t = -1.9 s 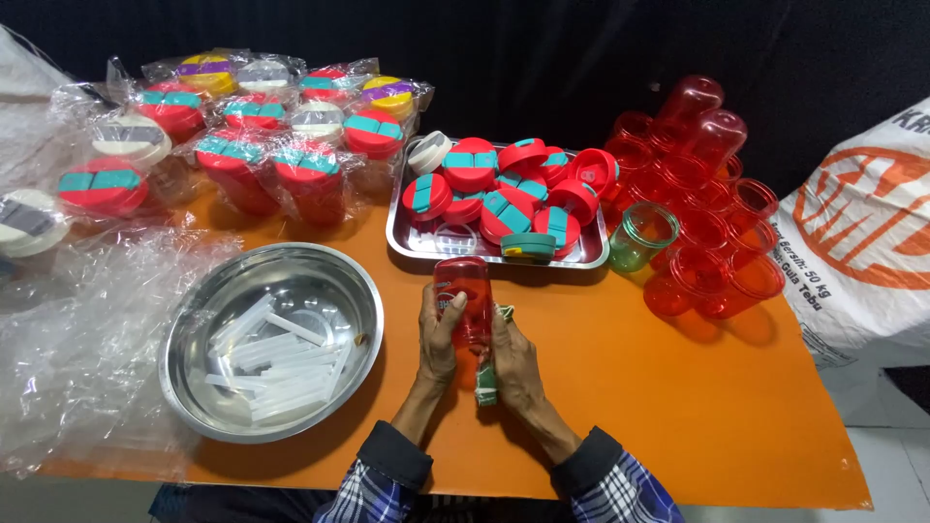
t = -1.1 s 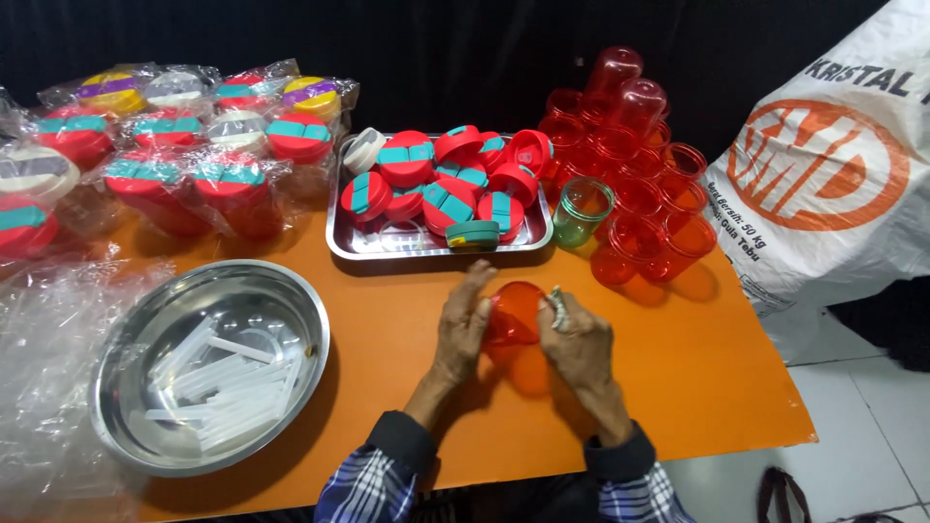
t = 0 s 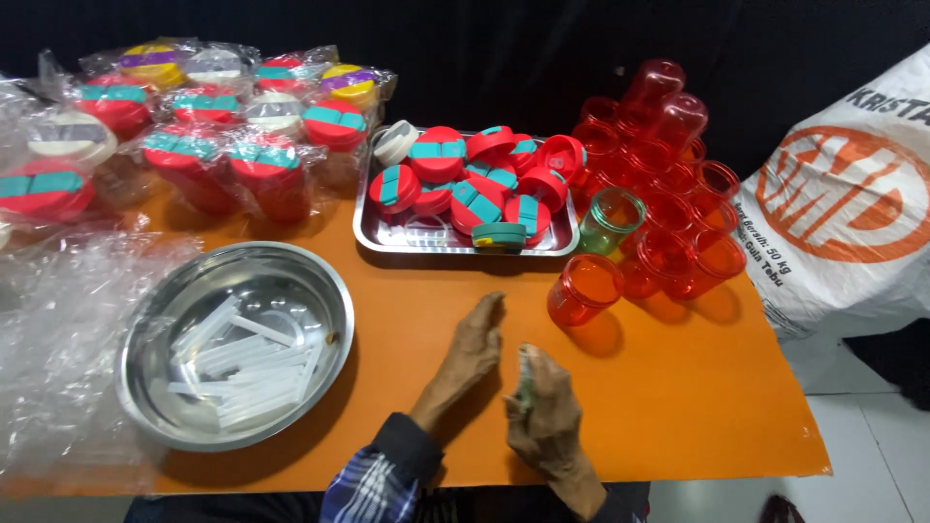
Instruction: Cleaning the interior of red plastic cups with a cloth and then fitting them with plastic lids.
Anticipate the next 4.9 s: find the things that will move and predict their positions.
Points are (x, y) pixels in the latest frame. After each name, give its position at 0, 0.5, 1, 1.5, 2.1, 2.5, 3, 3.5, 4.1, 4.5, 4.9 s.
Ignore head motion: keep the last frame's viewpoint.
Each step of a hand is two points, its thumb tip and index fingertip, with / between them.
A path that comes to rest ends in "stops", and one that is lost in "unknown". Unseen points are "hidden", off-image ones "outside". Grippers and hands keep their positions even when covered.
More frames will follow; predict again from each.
green and white patterned cloth: (523, 385) (459, 363) (474, 376) (474, 376) (474, 376) (474, 376) (463, 361) (483, 327) (430, 296) (443, 285) (438, 286)
red lid with teal stripe: (475, 205) (475, 205) (471, 203) (474, 190) (442, 276) (438, 278) (417, 276) (409, 283) (408, 291) (424, 296) (418, 298)
left hand: (490, 328)/(503, 295) (417, 294)/(431, 277) (441, 251)/(440, 214) (433, 241)/(436, 222) (453, 316)/(426, 247) (450, 305)/(422, 250) (401, 280)/(408, 253) (369, 263)/(410, 256) (377, 259)/(420, 259) (400, 263)/(435, 265) (393, 264)/(431, 267)
right hand: (509, 399)/(533, 354) (455, 342)/(463, 305) (460, 235)/(485, 180) (457, 216)/(494, 162) (480, 257)/(444, 254) (480, 254)/(434, 262) (458, 358)/(475, 329) (480, 331)/(486, 316) (419, 336)/(432, 299) (448, 288)/(447, 281) (433, 296)/(442, 281)

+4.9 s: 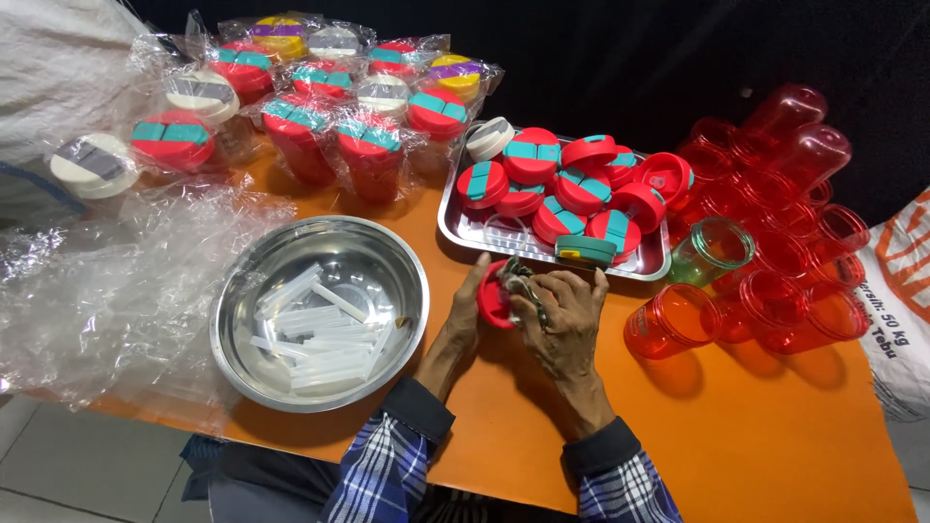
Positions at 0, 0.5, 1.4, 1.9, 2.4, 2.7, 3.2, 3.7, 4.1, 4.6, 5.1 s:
green and white patterned cloth: (520, 286) (503, 275) (516, 292) (509, 272) (512, 287) (510, 278) (521, 280) (532, 280) (578, 254) (513, 274) (538, 251)
red lid with teal stripe: (497, 295) (488, 293) (505, 290) (495, 287) (495, 293) (501, 291) (508, 287) (506, 285) (518, 289) (506, 296) (513, 284)
left hand: (478, 256)/(514, 266) (484, 250)/(520, 263) (490, 260)/(506, 255) (487, 246)/(508, 248) (480, 257)/(504, 254) (482, 255)/(510, 261) (497, 272)/(524, 265) (497, 258)/(519, 257) (521, 275)/(519, 260) (506, 281)/(519, 278) (511, 278)/(515, 257)
right hand: (514, 295)/(525, 282) (496, 340)/(498, 295) (545, 312)/(517, 281) (532, 336)/(497, 303) (500, 309)/(517, 281) (526, 294)/(526, 277) (524, 294)/(523, 283) (518, 297)/(511, 309) (578, 272)/(590, 252) (527, 302)/(519, 283) (546, 282)/(544, 259)

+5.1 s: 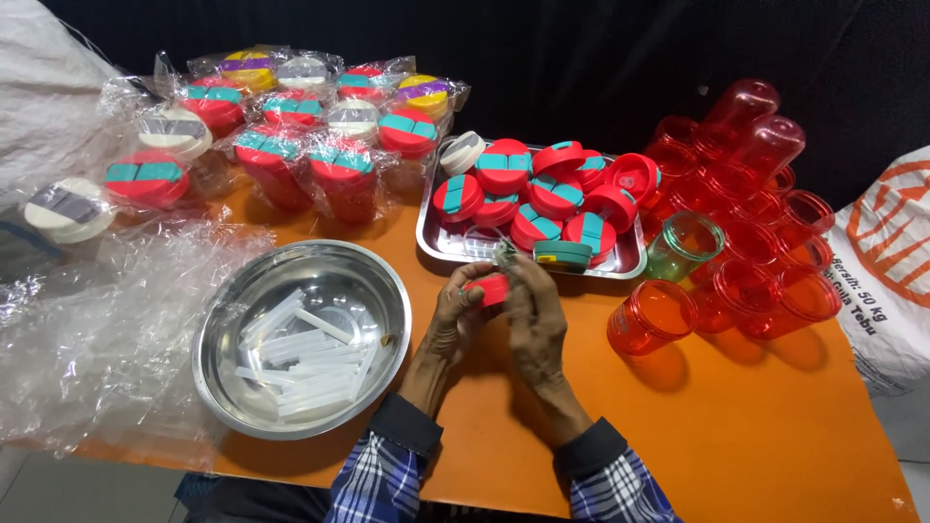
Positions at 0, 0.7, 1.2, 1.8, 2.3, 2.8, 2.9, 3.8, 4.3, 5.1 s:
green and white patterned cloth: (506, 257) (490, 268) (481, 280) (481, 291) (504, 270) (475, 279) (491, 288) (487, 304) (504, 290) (506, 277)
red lid with teal stripe: (487, 291) (474, 286) (468, 283) (482, 319) (491, 312) (485, 314) (484, 314) (468, 299) (486, 312) (482, 311)
left hand: (483, 285)/(488, 264) (462, 263)/(486, 259) (434, 256)/(481, 256) (471, 271)/(510, 309) (460, 273)/(497, 270) (448, 257)/(494, 261) (460, 258)/(504, 266) (430, 272)/(475, 268) (447, 272)/(491, 277) (459, 276)/(491, 271)
right hand: (515, 286)/(511, 265) (487, 298)/(487, 280) (481, 309)/(477, 290) (484, 302)/(482, 294) (529, 278)/(515, 299) (471, 309)/(468, 278) (495, 290)/(488, 262) (495, 302)/(497, 270) (512, 282)/(505, 261) (505, 287)/(505, 263)

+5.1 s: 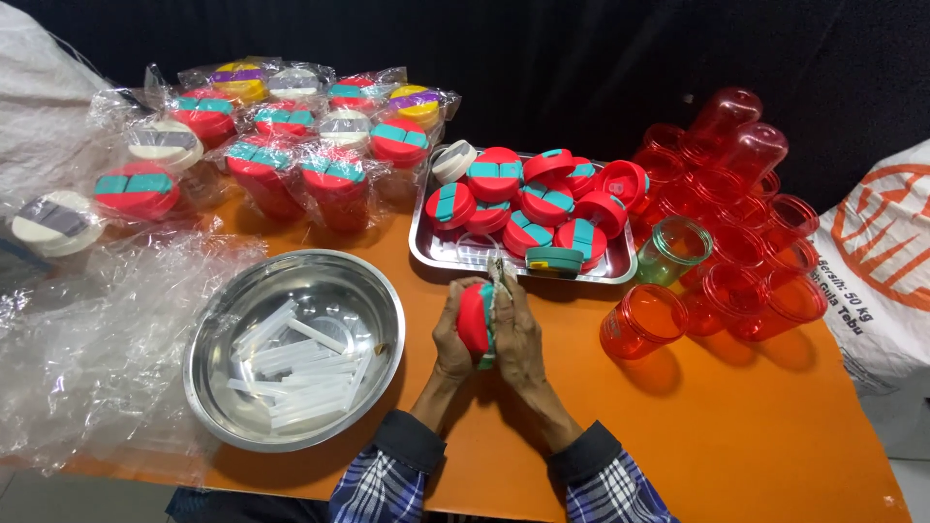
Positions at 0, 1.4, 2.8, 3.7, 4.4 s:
green and white patterned cloth: (498, 285) (564, 377) (627, 413) stops
red lid with teal stripe: (475, 318) (500, 315) (497, 344) stops
left hand: (451, 284)/(484, 278) (519, 314)/(502, 293) (321, 334)/(334, 317) (280, 347)/(288, 332) (524, 392)/(464, 321)
right hand: (498, 294)/(497, 271) (556, 411)/(565, 361) (397, 357)/(390, 360) (332, 336)/(332, 326) (501, 293)/(504, 279)

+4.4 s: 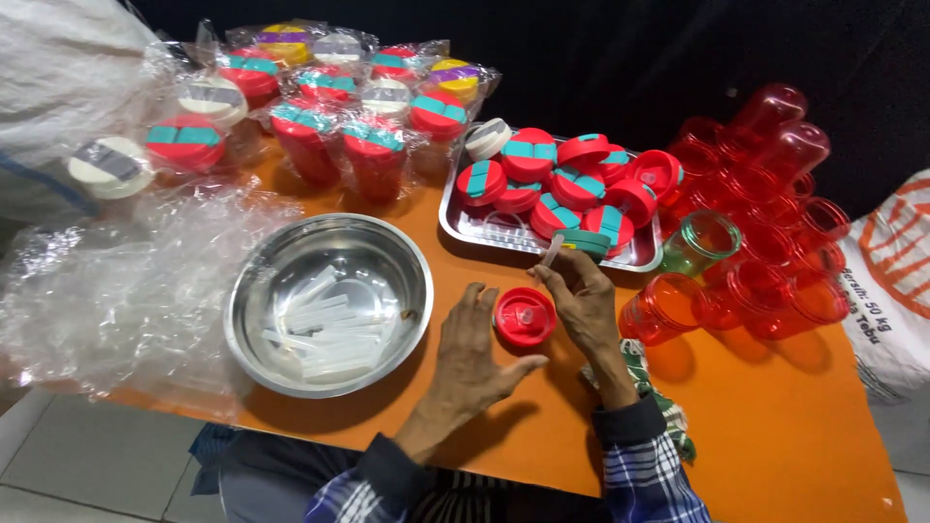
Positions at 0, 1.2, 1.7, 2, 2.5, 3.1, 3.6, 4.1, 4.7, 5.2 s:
green and white patterned cloth: (650, 392) (650, 392) (650, 392) (650, 392) (650, 392) (650, 392) (650, 392) (650, 392) (650, 392) (583, 389)
red lid with teal stripe: (525, 317) (517, 298) stops
translucent white straw: (552, 251) (537, 282) (533, 287) (530, 285) (534, 286) (528, 288) (531, 286) (532, 288) (529, 290) (533, 279)
left hand: (549, 362)/(497, 290) (526, 304)/(522, 294) (523, 304)/(522, 296) (521, 304)/(523, 299) (524, 305)/(525, 299) (523, 305)/(521, 297) (522, 304)/(525, 300) (523, 306)/(524, 299) (536, 344)/(498, 267) (536, 335)/(506, 269)
right hand: (535, 267)/(539, 253) (530, 287)/(528, 275) (528, 290)/(526, 281) (527, 291)/(527, 284) (523, 294)/(532, 271) (523, 294)/(522, 286) (522, 290)/(525, 287) (520, 293)/(527, 288) (560, 340)/(575, 324) (587, 415)/(582, 387)

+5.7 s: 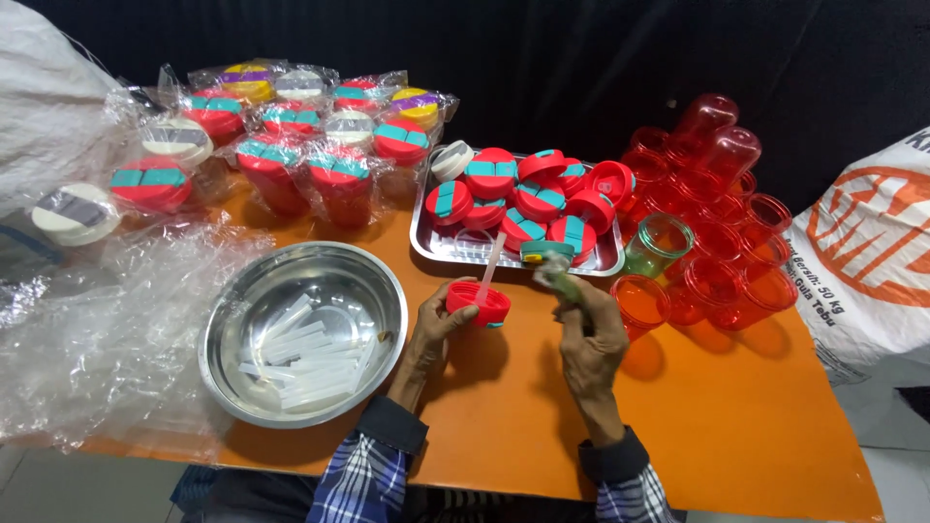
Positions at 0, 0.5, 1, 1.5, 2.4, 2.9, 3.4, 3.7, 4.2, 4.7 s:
green and white patterned cloth: (559, 282) (489, 281) (535, 257) (554, 274) (501, 320) (473, 281) (520, 255) (496, 272) (526, 289) (492, 320)
red lid with teal stripe: (477, 304) (479, 302) (477, 300) (476, 302) (464, 290) (468, 305) (472, 293) (471, 293) (474, 300) (464, 305)
translucent white straw: (491, 266) (510, 256) (505, 283) (506, 278) (499, 266) (501, 266) (497, 284) (517, 276) (503, 280) (495, 284)
left hand: (483, 311)/(472, 277) (474, 295)/(477, 278) (491, 316)/(469, 276) (467, 297)/(473, 282) (486, 310)/(454, 267) (446, 276)/(471, 278) (492, 315)/(459, 263) (495, 319)/(459, 263) (466, 297)/(467, 276) (446, 281)/(473, 280)
right hand: (572, 295)/(573, 274) (511, 300)/(493, 288) (545, 277)/(541, 260) (555, 274)/(567, 250) (503, 289)/(502, 285) (492, 302)/(479, 295) (529, 277)/(521, 264) (496, 288)/(488, 282) (535, 270)/(532, 262) (499, 308)/(498, 296)

